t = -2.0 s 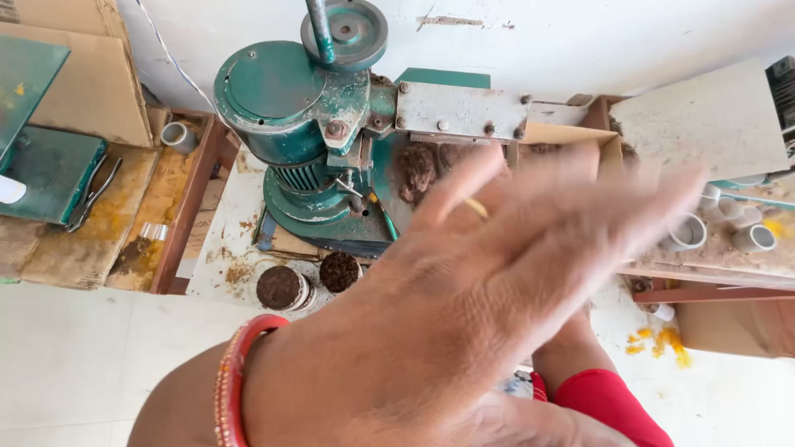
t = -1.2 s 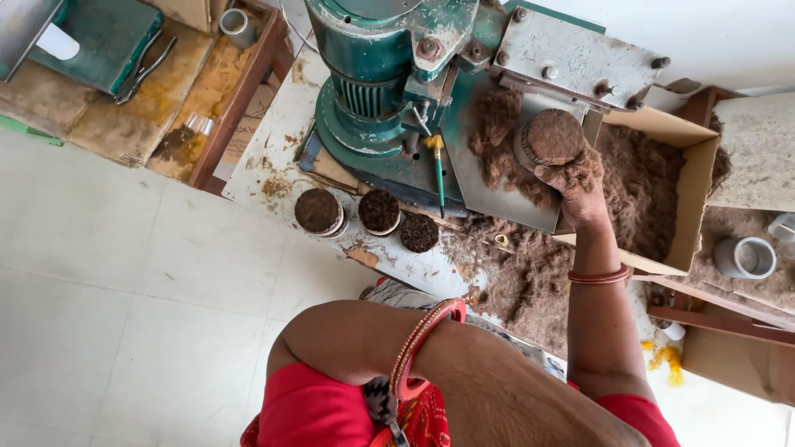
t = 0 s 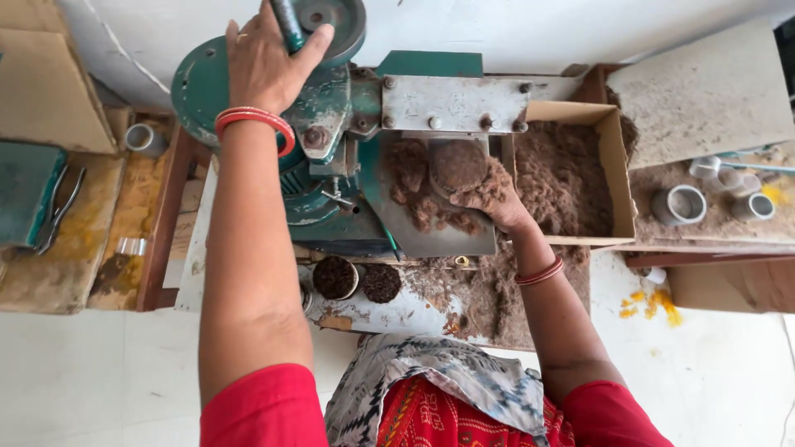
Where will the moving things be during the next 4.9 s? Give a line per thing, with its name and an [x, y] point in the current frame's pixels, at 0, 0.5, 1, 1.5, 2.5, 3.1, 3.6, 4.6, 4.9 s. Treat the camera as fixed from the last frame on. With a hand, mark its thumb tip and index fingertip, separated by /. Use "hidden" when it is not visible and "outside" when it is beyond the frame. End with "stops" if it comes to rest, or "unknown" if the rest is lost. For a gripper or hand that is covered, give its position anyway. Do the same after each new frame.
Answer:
brown bristle bundle in a round holder: [457, 168] [461, 160] [461, 150] [462, 171] [463, 151] [460, 169] [456, 156] [458, 170] [456, 161]
left hand: [334, 38]/outside [331, 35]/outside [329, 37]/outside stops
right hand: [459, 200]/[463, 154] [454, 188]/[464, 145] [448, 162]/[451, 136] [457, 207]/[466, 154] [455, 153]/[460, 123] [453, 202]/[472, 153] [449, 174]/[458, 143] [453, 197]/[469, 152] [451, 183]/[461, 143]

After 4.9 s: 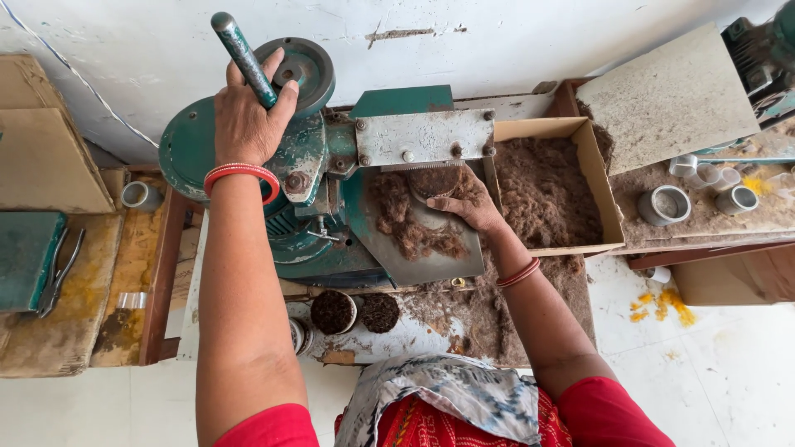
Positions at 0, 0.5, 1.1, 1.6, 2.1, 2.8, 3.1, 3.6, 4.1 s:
brown bristle bundle in a round holder: [434, 181] [435, 172] [438, 193] [430, 180] [431, 177] [432, 184] [431, 176] [440, 199] [447, 205]
right hand: [430, 203]/[437, 164] [431, 174]/[431, 150] [434, 224]/[445, 171] [429, 198]/[433, 166] [428, 193]/[430, 168] [432, 206]/[438, 166] [429, 189]/[430, 164] [454, 223]/[453, 176] [452, 241]/[465, 174]

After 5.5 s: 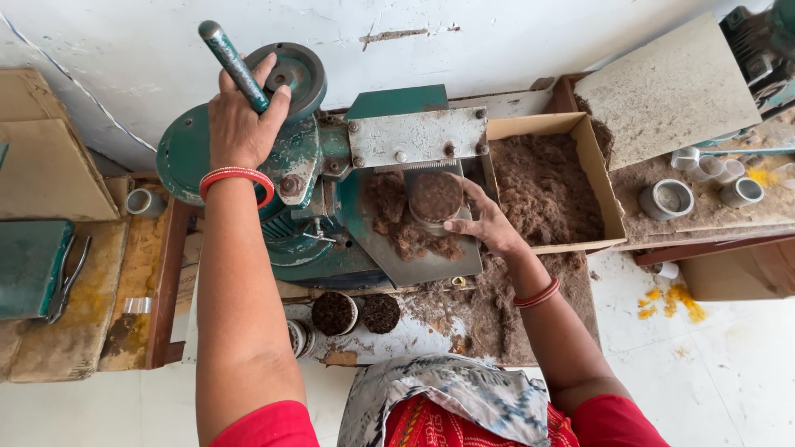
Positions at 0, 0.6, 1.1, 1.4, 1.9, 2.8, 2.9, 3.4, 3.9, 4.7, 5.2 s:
brown bristle bundle in a round holder: [435, 199] [427, 180] [428, 176] [433, 199] [428, 181] [436, 199] [435, 193] [428, 178] stops
right hand: [441, 233]/[446, 178] [424, 198]/[438, 159] [425, 188]/[435, 154] [440, 231]/[444, 176] [425, 199]/[434, 159] [439, 233]/[445, 175] [431, 228]/[445, 171] [424, 190]/[433, 155] [433, 211]/[450, 164] [424, 194]/[438, 157] [429, 201]/[440, 165]

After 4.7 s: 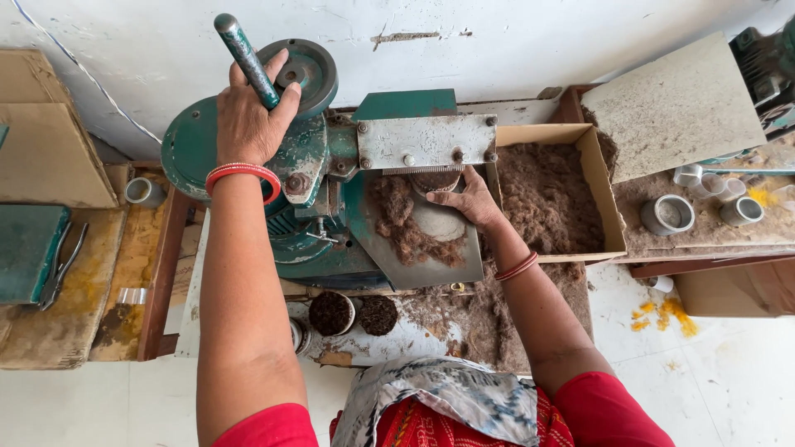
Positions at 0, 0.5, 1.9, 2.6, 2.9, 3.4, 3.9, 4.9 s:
brown bristle bundle in a round holder: [434, 181] [440, 184] [444, 192] [437, 182] [440, 174] [447, 201] [439, 184] [410, 315]
right hand: [430, 196]/[446, 159] [435, 204]/[447, 168] [443, 217]/[459, 169] [432, 199]/[445, 160] [434, 177]/[440, 150] [445, 238]/[453, 178] [434, 202]/[445, 164] [425, 343]/[426, 289]

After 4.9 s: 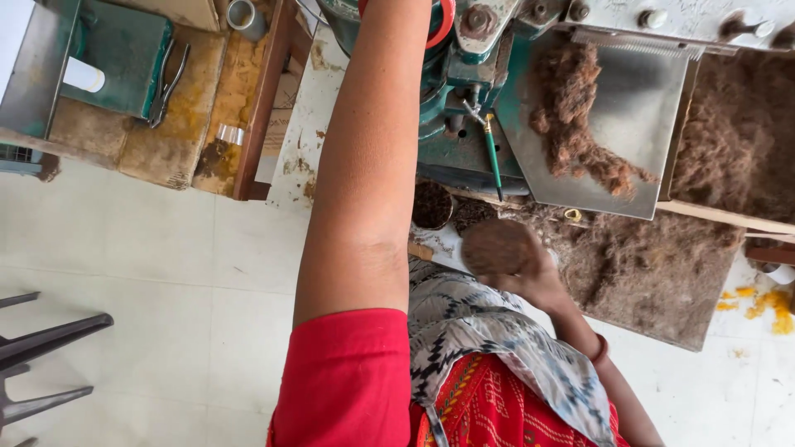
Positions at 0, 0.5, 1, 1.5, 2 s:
brown bristle bundle in a round holder: [497, 250] [415, 229] [398, 221] stops
dark brown bristle bundle in a round holder: [472, 216] [472, 216] [505, 231] [689, 133] [732, 156]
right hand: [490, 277]/[505, 220] [401, 253]/[411, 206] [474, 246]/[484, 204] [578, 150]/[620, 99] [583, 194]/[689, 118]

